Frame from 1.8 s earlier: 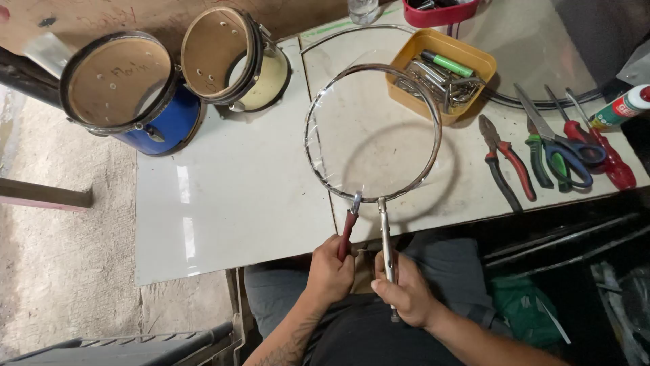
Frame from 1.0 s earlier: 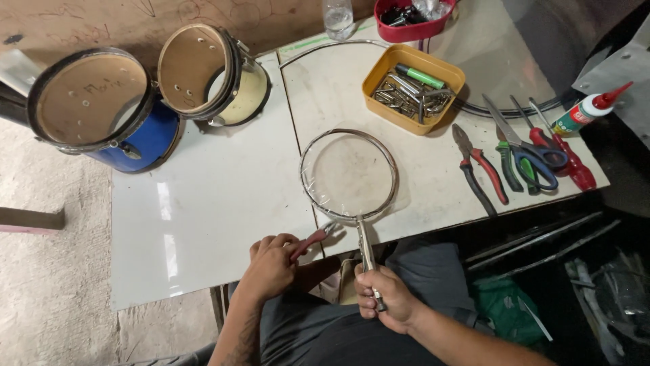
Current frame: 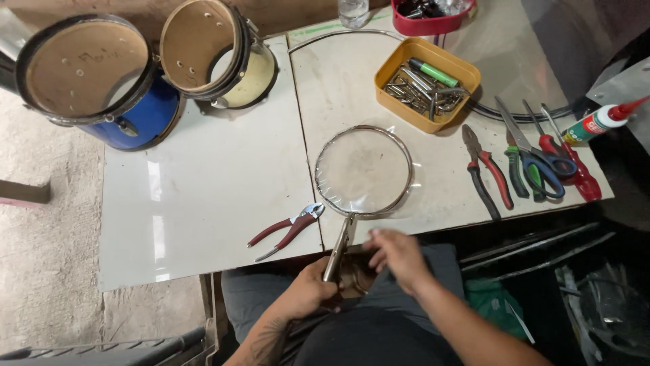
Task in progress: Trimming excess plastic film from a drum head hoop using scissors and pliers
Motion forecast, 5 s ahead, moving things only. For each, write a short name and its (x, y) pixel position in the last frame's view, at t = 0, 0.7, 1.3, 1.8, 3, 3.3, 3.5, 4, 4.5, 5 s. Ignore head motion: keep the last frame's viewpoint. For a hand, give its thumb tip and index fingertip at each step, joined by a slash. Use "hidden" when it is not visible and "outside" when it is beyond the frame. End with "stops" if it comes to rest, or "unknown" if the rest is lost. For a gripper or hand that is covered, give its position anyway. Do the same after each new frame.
silver locking pliers: (339, 251) (325, 254) (338, 259) (346, 257) (357, 254) (356, 254) (357, 253) (354, 257) stops
left hand: (337, 289)/(349, 271) (317, 299)/(333, 275) (341, 301)/(349, 265) (345, 301)/(353, 257) (355, 294)/(361, 246) (358, 295)/(364, 250) (357, 294)/(365, 271) (352, 300)/(361, 279) (350, 302)/(361, 281) (346, 300)/(357, 282)
right hand: (375, 233)/(366, 237) (369, 219)/(367, 218) (371, 210)/(369, 219) (371, 209)/(373, 216) (373, 208)/(372, 218) (372, 208)/(372, 217) (372, 208)/(373, 217) (373, 211)/(374, 221) stops

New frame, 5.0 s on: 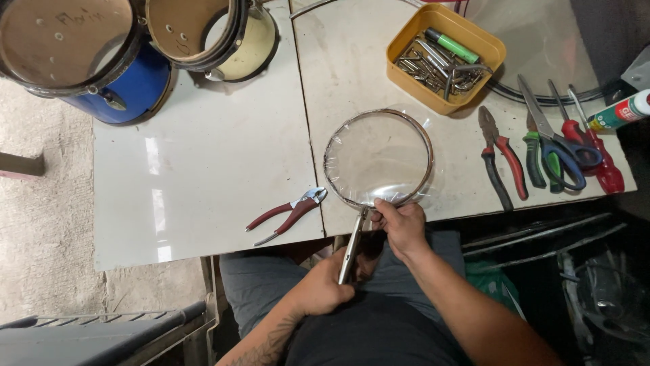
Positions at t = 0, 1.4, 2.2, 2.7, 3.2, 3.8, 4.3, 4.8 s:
metal drum hoop with clear plastic film: (379, 160) (391, 156) (390, 165) (335, 122) (354, 124) (410, 101) (386, 98) (392, 96)
dark red-handled slip-joint pliers: (290, 211) (290, 211) (290, 211) (290, 211) (290, 211) (293, 215) (324, 216) (331, 216)
silver locking pliers: (352, 247) (360, 252) (357, 254) (350, 232) (364, 232) (397, 232) (397, 241) (396, 263)
left hand: (348, 290)/(360, 272) (357, 284)/(362, 264) (360, 273)/(354, 262) (372, 256)/(358, 254) (400, 263)/(365, 250) (288, 232)/(282, 211) (328, 233)/(331, 212) (331, 233)/(332, 235)
right hand: (376, 200)/(376, 211) (384, 222)/(384, 218) (381, 240)/(381, 221) (350, 296)/(365, 223) (357, 273)/(366, 225) (380, 263)/(379, 238) (382, 283)/(380, 257) (378, 312)/(374, 279)

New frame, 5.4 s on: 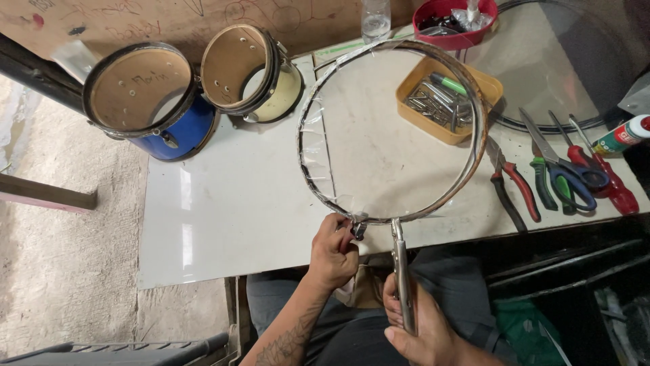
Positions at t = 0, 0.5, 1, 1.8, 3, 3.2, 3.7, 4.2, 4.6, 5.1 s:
metal drum hoop with clear plastic film: (392, 131) (402, 126) (396, 132) (396, 136) (394, 141) (399, 146) (398, 169) (392, 177) (381, 186) (378, 184)
dark red-handled slip-joint pliers: (348, 235) (354, 234) (358, 238) (368, 239) (353, 235) (349, 232) (316, 236) (296, 228) stops
silver locking pliers: (402, 280) (405, 279) (401, 278) (397, 279) (401, 270) (404, 261) (393, 261) (378, 257) (359, 260) (349, 259)
left hand: (343, 250)/(344, 250) (349, 250)/(363, 240) (351, 250)/(363, 246) (360, 252)/(375, 244) (346, 256)/(361, 243) (346, 256)/(355, 255) (307, 255)/(308, 236) (319, 239)/(314, 243) (361, 292)/(367, 260) (343, 292)/(359, 264)
right hand: (387, 330)/(392, 308) (385, 323)/(387, 297) (379, 324)/(380, 290) (375, 319)/(384, 304) (378, 310)/(389, 299) (385, 293)/(386, 282) (377, 277)/(377, 278) (360, 261)/(346, 272) (358, 264)/(368, 291) (393, 229)/(391, 219)

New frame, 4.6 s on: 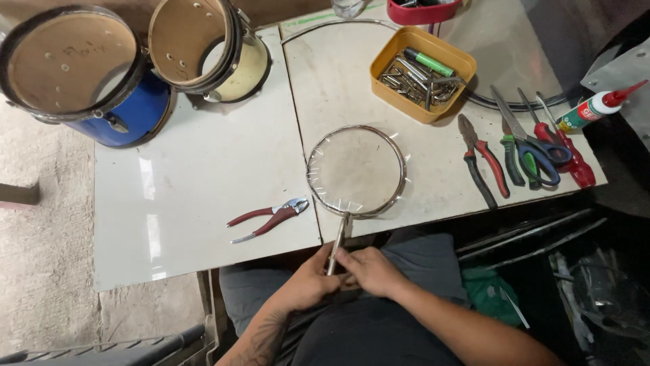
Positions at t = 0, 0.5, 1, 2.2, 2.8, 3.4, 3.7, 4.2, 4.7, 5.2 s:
silver locking pliers: (336, 247) (326, 248) (326, 249) (341, 257) (346, 254) (345, 254) (344, 256) (340, 265) stops
left hand: (340, 280)/(345, 246) (322, 282)/(337, 252) (330, 292)/(338, 266) (341, 295)/(357, 263) (347, 290)/(364, 256) (347, 290)/(359, 261) (343, 292)/(355, 255) (344, 299)/(344, 287) (342, 300)/(346, 291) (343, 298)/(348, 293)
right hand: (336, 252)/(347, 278) (370, 214)/(367, 204) (361, 215)/(361, 216) (358, 209)/(361, 208) (359, 208)/(364, 206) (375, 224)/(363, 219) (362, 215)/(365, 234) (359, 224)/(363, 248) (359, 227)/(361, 244) (359, 226)/(362, 242)

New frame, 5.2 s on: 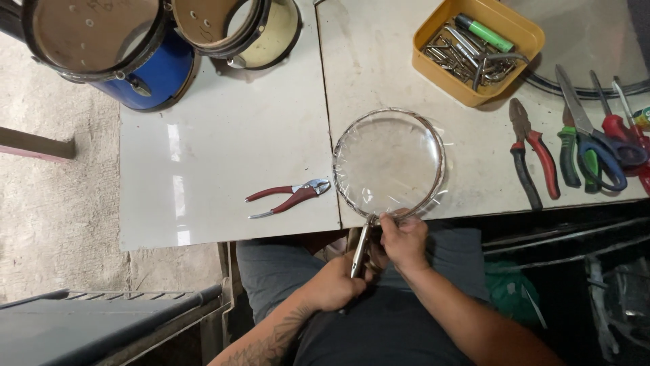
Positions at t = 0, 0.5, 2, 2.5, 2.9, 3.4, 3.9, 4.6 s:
metal drum hoop with clear plastic film: (388, 164) (389, 164) (382, 114) (420, 85) (409, 84) (401, 81) (389, 86) (402, 88)
dark red-handled slip-joint pliers: (290, 196) (290, 196) (290, 196) (291, 197) (297, 195) (336, 198) (332, 200) (338, 199)
silver locking pliers: (360, 253) (360, 253) (382, 217) (411, 216) (413, 233) (412, 247) (410, 258) (413, 257)
left hand: (360, 287)/(366, 282) (359, 284)/(366, 278) (399, 233)/(372, 240) (297, 219)/(283, 187) (310, 209)/(297, 220) (332, 216)/(353, 192) (327, 218)/(343, 209) (333, 215)/(352, 198)
right hand: (383, 213)/(384, 230) (385, 213)/(386, 229) (365, 257)/(394, 199) (395, 250)/(394, 220) (399, 265)/(395, 231) (398, 278)/(389, 239) (398, 291)/(385, 249) (400, 286)/(387, 248)

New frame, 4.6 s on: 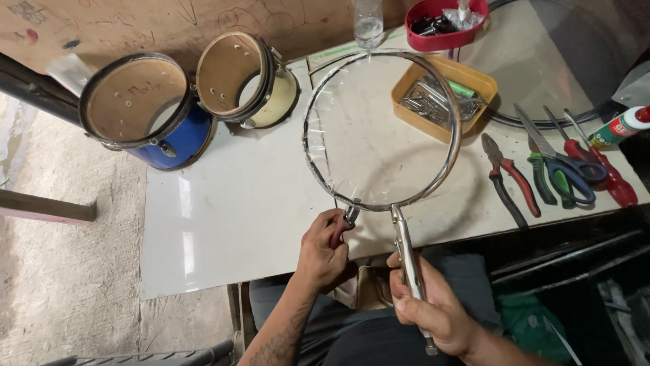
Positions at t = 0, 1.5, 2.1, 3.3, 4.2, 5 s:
metal drum hoop with clear plastic film: (382, 131) (374, 138) (383, 137) (392, 140) (392, 140) (388, 145)
dark red-handled slip-joint pliers: (340, 229) (352, 236) (364, 237) (358, 242) (344, 239) (355, 241)
silver locking pliers: (409, 272) (396, 279) stops
left hand: (337, 244)/(352, 227) (346, 247)/(357, 242) (358, 255)/(374, 236) (355, 267)/(363, 259) (339, 268)/(346, 266) (346, 270)/(359, 259)
right hand: (400, 299)/(386, 267) (384, 307)/(375, 272) (378, 300)/(374, 273) (379, 297)/(379, 270) stops

